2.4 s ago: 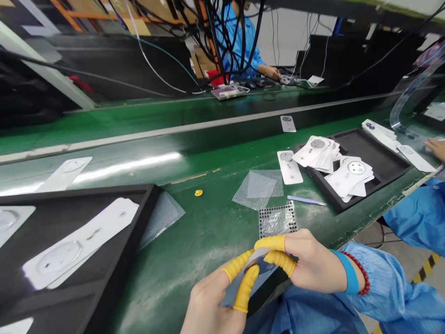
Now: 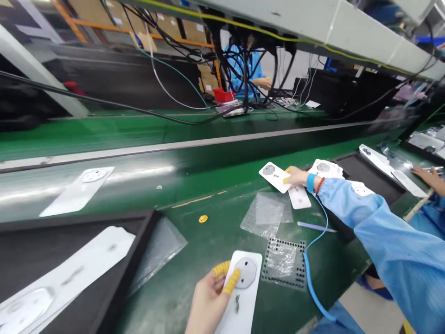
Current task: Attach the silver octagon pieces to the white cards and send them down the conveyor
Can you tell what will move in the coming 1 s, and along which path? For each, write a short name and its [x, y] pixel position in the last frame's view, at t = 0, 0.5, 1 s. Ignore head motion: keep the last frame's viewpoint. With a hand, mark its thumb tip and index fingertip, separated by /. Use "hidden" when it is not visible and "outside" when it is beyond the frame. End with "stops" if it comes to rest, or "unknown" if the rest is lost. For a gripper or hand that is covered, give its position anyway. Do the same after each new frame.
white card with silver octagon: [240, 295] [231, 307] [243, 304]
white card with silver octagon: [277, 176] [284, 190] [284, 190]
light blue tweezers: [316, 227] [308, 223] [264, 251]
left hand: [244, 267]/[237, 266] [230, 279]/[223, 273] outside
right hand: [280, 179]/[281, 177] [310, 224]/[305, 218] [268, 260]/[253, 257]

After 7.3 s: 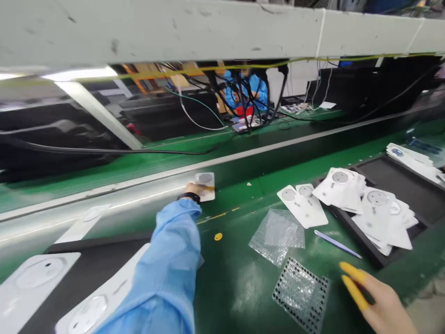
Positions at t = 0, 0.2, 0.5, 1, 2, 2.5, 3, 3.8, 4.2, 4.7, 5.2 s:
white card with silver octagon: hidden [209, 182] [232, 287] [275, 297] [275, 297] [275, 297] outside outside outside outside outside
clear sheet of black dot stickers: [301, 293] [298, 290] [308, 302] [295, 316] [292, 321] [293, 311] [297, 318] stops
right hand: [355, 289]/[343, 277] [316, 302]/[309, 289] [338, 303]/[324, 296] [300, 297]/[296, 293] [285, 308]/[282, 310] [298, 296]/[296, 298] [290, 307]/[286, 308] [288, 331]/[278, 308] outside/[273, 295] outside/[267, 296] outside/[268, 295]

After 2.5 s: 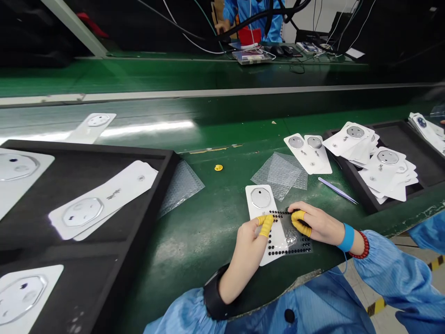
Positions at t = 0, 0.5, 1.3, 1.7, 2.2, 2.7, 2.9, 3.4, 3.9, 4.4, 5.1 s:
white card with silver octagon: [266, 223] [274, 255] [288, 261] [296, 273] [295, 271] [297, 270] [295, 272] [279, 249] [248, 247] [290, 251] [262, 239]
clear sheet of black dot stickers: [289, 233] [304, 230] [304, 230] [304, 230] [304, 230] [304, 230] [304, 230] [304, 230] [300, 233] [293, 240] [294, 231]
left hand: [273, 222]/[276, 230] [277, 250]/[251, 216] [292, 270]/[262, 230] [297, 263]/[285, 228] [297, 255]/[282, 222] [302, 260]/[283, 222] [304, 253]/[285, 223] [283, 229]/[263, 210] [251, 225]/[242, 218] [293, 231]/[290, 231] [266, 227]/[250, 204]
right hand: [293, 224]/[291, 226] [296, 223]/[293, 222] [294, 238]/[290, 218] [293, 245]/[281, 211] [294, 243]/[277, 210] [293, 241]/[279, 209] [293, 240]/[278, 209] [295, 216]/[279, 193] [316, 226]/[304, 219] [292, 227]/[287, 228] [299, 218]/[292, 220]

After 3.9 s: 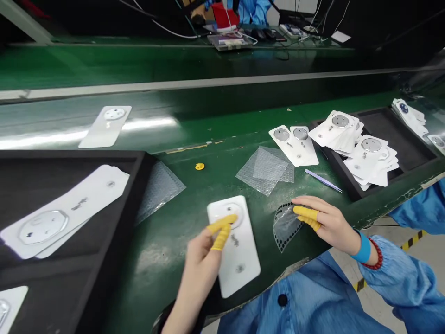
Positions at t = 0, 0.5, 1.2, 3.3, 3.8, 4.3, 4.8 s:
white card with silver octagon: [234, 244] [276, 245] [248, 236] [296, 279] [280, 257] [371, 158] [371, 161]
clear sheet of black dot stickers: [287, 225] [280, 234] [282, 224] [276, 204] [276, 204] [276, 204] [272, 211]
left hand: [236, 223]/[228, 215] [279, 225]/[277, 225] [252, 224]/[236, 201] [299, 291]/[279, 240] unknown
right hand: [303, 217]/[290, 212] [277, 222]/[272, 223] [287, 211]/[280, 214] [301, 271]/[277, 252] [285, 239]/[274, 211] [390, 139]/[389, 136] [281, 218]/[270, 218]

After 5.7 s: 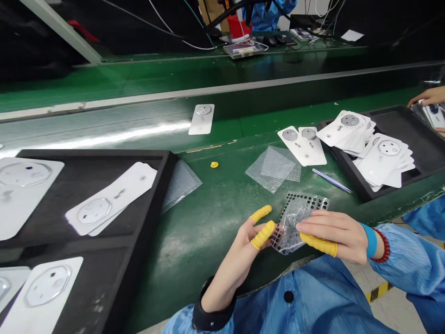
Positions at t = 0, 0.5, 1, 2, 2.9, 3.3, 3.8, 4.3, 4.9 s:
white card with silver octagon: [202, 119] [202, 119] [202, 119] [218, 103] [295, 248] [298, 247] [298, 257] stops
clear sheet of black dot stickers: [298, 223] [287, 214] [283, 210] [276, 218] stops
left hand: [278, 223]/[270, 210] [280, 220]/[268, 208] [272, 225]/[261, 212] [232, 124]/[226, 126] [296, 262]/[283, 234] [297, 260]/[283, 230] [300, 246]/[286, 212] [302, 243]/[287, 215] [308, 238]/[290, 220]
right hand: [324, 241]/[300, 239] [283, 230]/[277, 234] [282, 233]/[278, 240] [294, 202]/[294, 203] [299, 231]/[303, 229] [299, 244]/[315, 201] [299, 241]/[305, 206] [294, 241]/[305, 207] [295, 233]/[294, 211]

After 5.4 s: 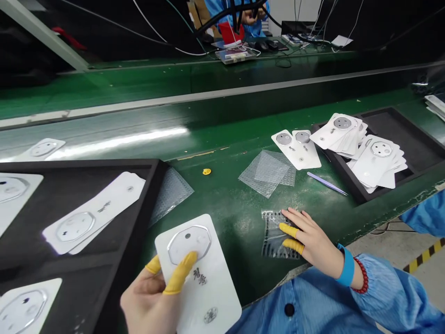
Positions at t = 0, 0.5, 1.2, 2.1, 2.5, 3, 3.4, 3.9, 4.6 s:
white card with silver octagon: [198, 276] [250, 262] [278, 258] [278, 258] [278, 258] [220, 253] [278, 268] [279, 267] [286, 282]
clear sheet of black dot stickers: [281, 234] [299, 238] [281, 220] [272, 220] [273, 216] [287, 204] [270, 199] stops
left hand: [204, 256]/[186, 251] [248, 234]/[248, 230] [274, 229]/[274, 232] [266, 220]/[267, 224] [254, 213]/[252, 210] [215, 241]/[168, 224] [288, 266]/[279, 258] [286, 271]/[283, 269] [289, 265]/[285, 279]
right hand: [287, 241]/[278, 229] [326, 233]/[301, 235] [275, 230]/[270, 236] [278, 222]/[276, 223] [285, 203]/[280, 200] [302, 189]/[297, 187] [275, 243]/[266, 246] [269, 244]/[272, 217] [271, 241]/[272, 221]

